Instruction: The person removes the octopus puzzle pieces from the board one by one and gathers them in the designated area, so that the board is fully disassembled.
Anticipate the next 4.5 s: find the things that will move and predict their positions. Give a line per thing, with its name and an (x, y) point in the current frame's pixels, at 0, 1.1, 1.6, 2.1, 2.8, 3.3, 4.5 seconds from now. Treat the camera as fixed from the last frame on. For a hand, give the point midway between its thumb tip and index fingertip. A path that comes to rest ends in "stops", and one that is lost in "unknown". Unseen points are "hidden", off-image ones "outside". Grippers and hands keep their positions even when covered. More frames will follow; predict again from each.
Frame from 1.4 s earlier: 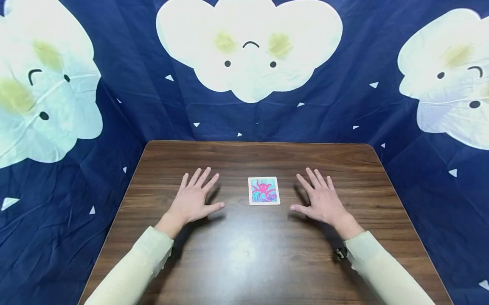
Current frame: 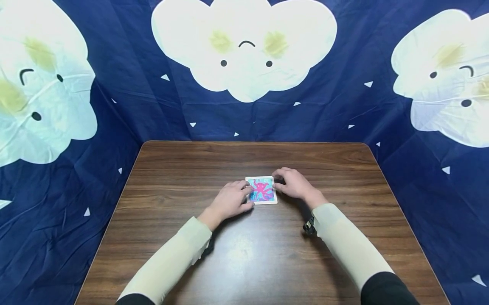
light blue corner puzzle piece: (268, 181) (268, 182) (267, 182) (266, 181) (265, 181) (266, 180) (290, 177)
left hand: (247, 197) (252, 202) (251, 205) stops
right hand: (266, 181) (257, 181) (256, 182) (257, 183) (256, 184) (258, 181) (287, 176)

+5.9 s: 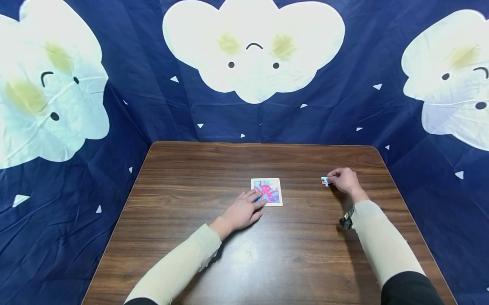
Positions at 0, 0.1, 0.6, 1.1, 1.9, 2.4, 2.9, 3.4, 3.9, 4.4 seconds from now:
right hand: (323, 178) (323, 179) (322, 179) (313, 175) (265, 184) (263, 188) (262, 188) (262, 184) stops

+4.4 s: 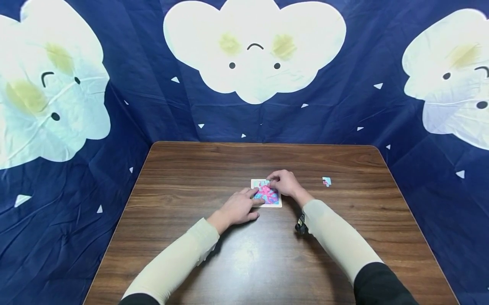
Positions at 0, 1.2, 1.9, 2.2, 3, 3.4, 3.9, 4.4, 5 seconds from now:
blue and pink edge puzzle piece: (265, 183) (265, 183) (265, 184) (264, 184) (266, 181) (281, 178) (303, 176) (310, 178) (310, 179)
right hand: (262, 183) (262, 183) (262, 184) (262, 184) (265, 181) (279, 178) (301, 175) (309, 176) (308, 177)

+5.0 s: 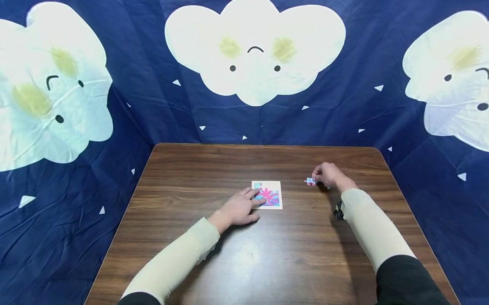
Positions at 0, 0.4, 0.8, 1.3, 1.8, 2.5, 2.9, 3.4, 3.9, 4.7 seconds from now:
right hand: (309, 179) (308, 179) (305, 177) (281, 178) (263, 187) (256, 189) (255, 191) (255, 189) (255, 184) (255, 183)

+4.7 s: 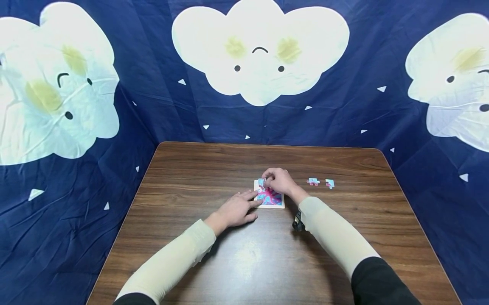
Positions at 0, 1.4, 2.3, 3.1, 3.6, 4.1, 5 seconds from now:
blue and pink corner puzzle piece: (262, 182) (298, 178) (299, 180) (298, 180) hidden hidden (300, 181)
right hand: (258, 182) (295, 176) (296, 179) (293, 177) (283, 183) (272, 193) (266, 199)

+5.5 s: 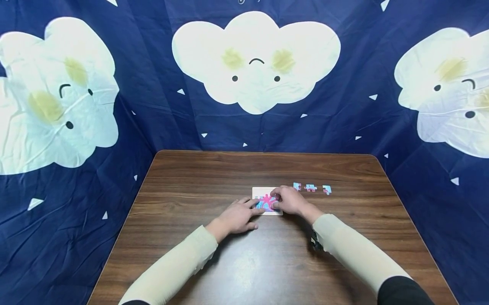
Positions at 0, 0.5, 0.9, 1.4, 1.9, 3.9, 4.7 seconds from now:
pink and purple edge puzzle piece: (274, 200) (275, 200) (273, 198) (273, 199) (274, 199) (311, 194) (328, 200)
right hand: (265, 201) (265, 201) (266, 200) (265, 199) (267, 199) (308, 193) (326, 199)

